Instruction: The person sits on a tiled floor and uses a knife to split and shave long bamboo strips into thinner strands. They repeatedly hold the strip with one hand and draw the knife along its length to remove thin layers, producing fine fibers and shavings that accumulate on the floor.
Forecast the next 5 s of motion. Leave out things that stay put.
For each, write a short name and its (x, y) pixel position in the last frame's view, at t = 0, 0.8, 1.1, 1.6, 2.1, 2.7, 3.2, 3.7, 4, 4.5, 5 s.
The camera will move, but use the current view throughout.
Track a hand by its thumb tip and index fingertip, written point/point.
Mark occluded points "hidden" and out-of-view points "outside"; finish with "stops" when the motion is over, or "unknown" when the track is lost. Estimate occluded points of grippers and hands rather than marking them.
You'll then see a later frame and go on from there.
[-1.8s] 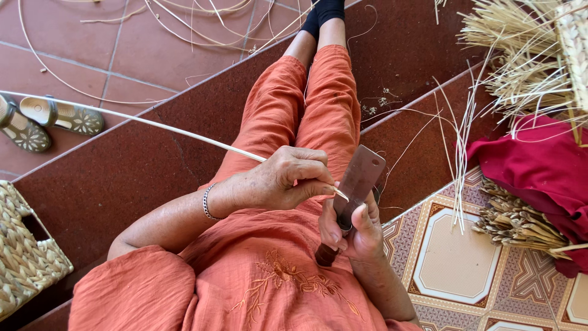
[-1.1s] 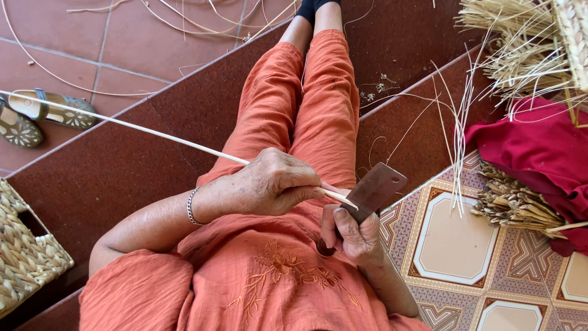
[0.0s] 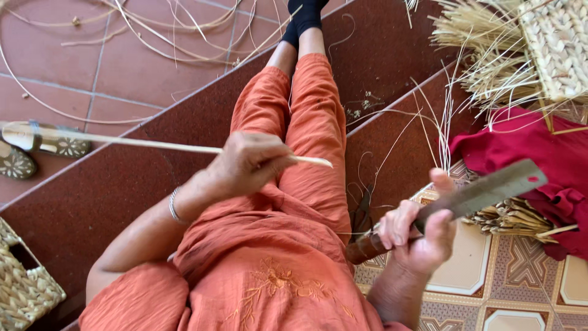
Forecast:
knife with wooden handle: (450, 208) (369, 195) (371, 197) (370, 198) (366, 197) (350, 196) (343, 191) (335, 198) (332, 194) (351, 175) (334, 177)
long pale bamboo strip: (165, 145) (194, 146) (193, 148) (194, 147) (192, 147) (187, 156) (187, 166) (200, 166) (196, 169) (201, 155) (197, 158)
left hand: (309, 171)/(302, 170) (322, 176)/(318, 170) (322, 179)/(319, 175) (323, 179)/(319, 176) (323, 180)/(317, 179) (326, 184)/(318, 182) (327, 184)/(316, 182) (301, 193)/(298, 192) (300, 193)/(298, 194) (337, 178)/(342, 153) (337, 186)/(354, 162)
right hand: (434, 211)/(407, 165) (395, 191)/(349, 167) (395, 193)/(347, 169) (396, 194)/(346, 171) (387, 192)/(342, 171) (369, 191)/(325, 177) (363, 186)/(323, 182) (322, 204)/(303, 190) (318, 200)/(300, 191) (336, 176)/(326, 176) (326, 174)/(321, 183)

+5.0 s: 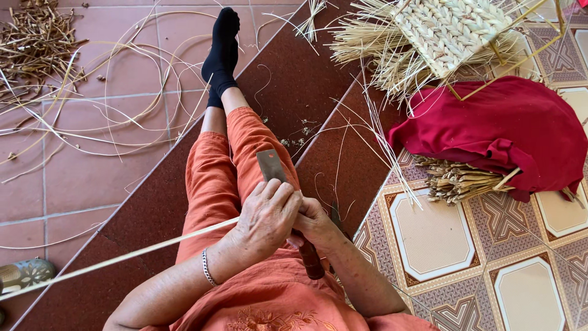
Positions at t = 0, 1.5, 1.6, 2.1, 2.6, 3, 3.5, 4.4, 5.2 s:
knife with wooden handle: (289, 213) (345, 162) (339, 158) (338, 187) (336, 180) stops
long pale bamboo strip: (152, 248) (175, 207) (172, 204) (142, 196) (191, 209) (188, 210) (200, 218) (230, 184) (171, 211)
left hand: (296, 220)/(300, 193) (102, 165)/(108, 169) (105, 165)/(108, 169) (223, 139)/(218, 135) (306, 172)/(300, 163) (320, 195)/(328, 174) (316, 186)/(312, 187) (166, 171)/(195, 183) (324, 129)/(314, 79)
right hand: (285, 210)/(285, 221) (339, 154)/(334, 153) (334, 148)/(328, 148) (328, 183)/(346, 160) (308, 177)/(287, 171) (302, 165)/(289, 158) (293, 159)/(285, 173) (321, 130)/(311, 138) (292, 151)/(279, 145)

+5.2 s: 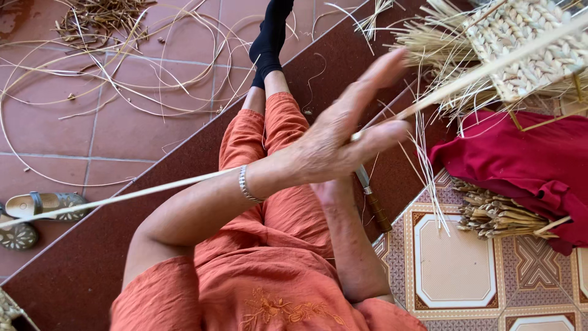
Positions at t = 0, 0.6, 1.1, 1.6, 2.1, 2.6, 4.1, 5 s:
long pale bamboo strip: (207, 177) (271, 210) (480, 255) (330, 266) (223, 192) (227, 180) (186, 102) (113, 281)
left hand: (380, 128)/(382, 75) (271, 198)/(261, 195) unknown
right hand: (330, 146)/(318, 137) (379, 204)/(356, 212) (391, 300)/(359, 300) (388, 209)/(364, 219) (378, 107)/(363, 118) (255, 178)/(244, 173) (258, 49)/(243, 47) (259, 246)/(221, 250)

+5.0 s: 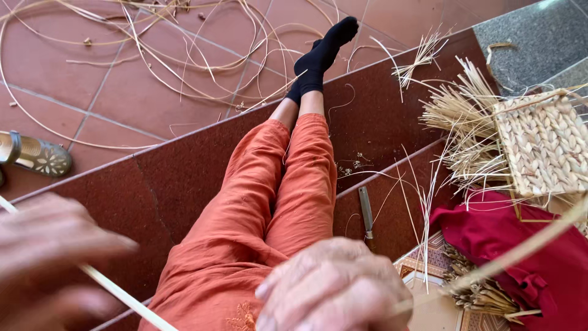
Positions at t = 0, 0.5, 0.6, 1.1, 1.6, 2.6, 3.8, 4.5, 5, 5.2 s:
long pale bamboo strip: (129, 300) (211, 206) (201, 186) (209, 150) (226, 130) (190, 117) (116, 310) (122, 168) (133, 139) (150, 123)
left hand: (91, 297)/(98, 258) (126, 189)/(114, 191) (148, 177)/(137, 181) (207, 151)/(194, 155) (139, 143)/(137, 146) (182, 120)/(181, 130) (57, 259)/(44, 232) (116, 175)/(110, 175) (87, 164)/(94, 157) (91, 152)/(92, 151)
right hand: outside/(297, 330) (368, 116)/(343, 131) (374, 100)/(351, 116) (289, 119)/(272, 103) (276, 102)/(261, 112) (249, 92)/(238, 83) (270, 268)/(234, 278) (291, 42)/(250, 51) (165, 118)/(156, 123) (198, 82)/(189, 93)

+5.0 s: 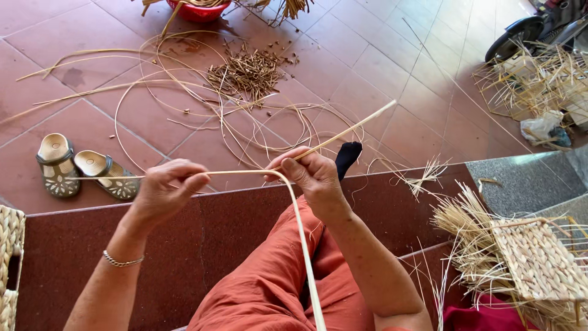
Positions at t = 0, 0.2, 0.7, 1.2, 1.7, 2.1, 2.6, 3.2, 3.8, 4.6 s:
long pale bamboo strip: (253, 172) (257, 166) (278, 146) (285, 134) (292, 133) (287, 135) (285, 136) (282, 122) (307, 268) (264, 247)
left hand: (212, 182)/(212, 180) (206, 176)/(203, 177) (263, 149)/(251, 150) (283, 136)/(271, 143) (278, 136)/(271, 142) (281, 135)/(273, 138) (280, 135)/(262, 142) (277, 123)/(269, 136) (285, 261)/(262, 253) (245, 241)/(229, 239)
right hand: (287, 163)/(276, 165) (302, 148)/(292, 154) (325, 111)/(317, 119) (336, 98)/(326, 103) (299, 117)/(290, 123) (297, 108)/(291, 116) (305, 104)/(301, 113) (290, 109)/(277, 111) (353, 248)/(337, 251) (345, 182)/(331, 194)

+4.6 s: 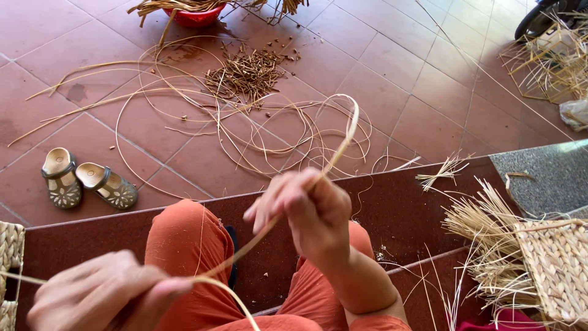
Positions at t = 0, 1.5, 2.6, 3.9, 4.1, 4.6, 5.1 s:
long pale bamboo strip: (200, 278) (232, 168) (218, 166) (248, 173) (238, 181) (240, 165) (248, 184)
left hand: (189, 268)/(170, 267) (220, 173)/(217, 177) (211, 177)/(212, 174) (129, 206)/(137, 207) (50, 196)/(56, 200) (186, 234)/(180, 218) (137, 218)/(143, 211)
right hand: (294, 201)/(283, 214) (339, 101)/(331, 111) (320, 90)/(316, 102) (223, 181)/(219, 172) (203, 224)/(201, 220) (165, 265)/(167, 251) (316, 245)/(311, 243)

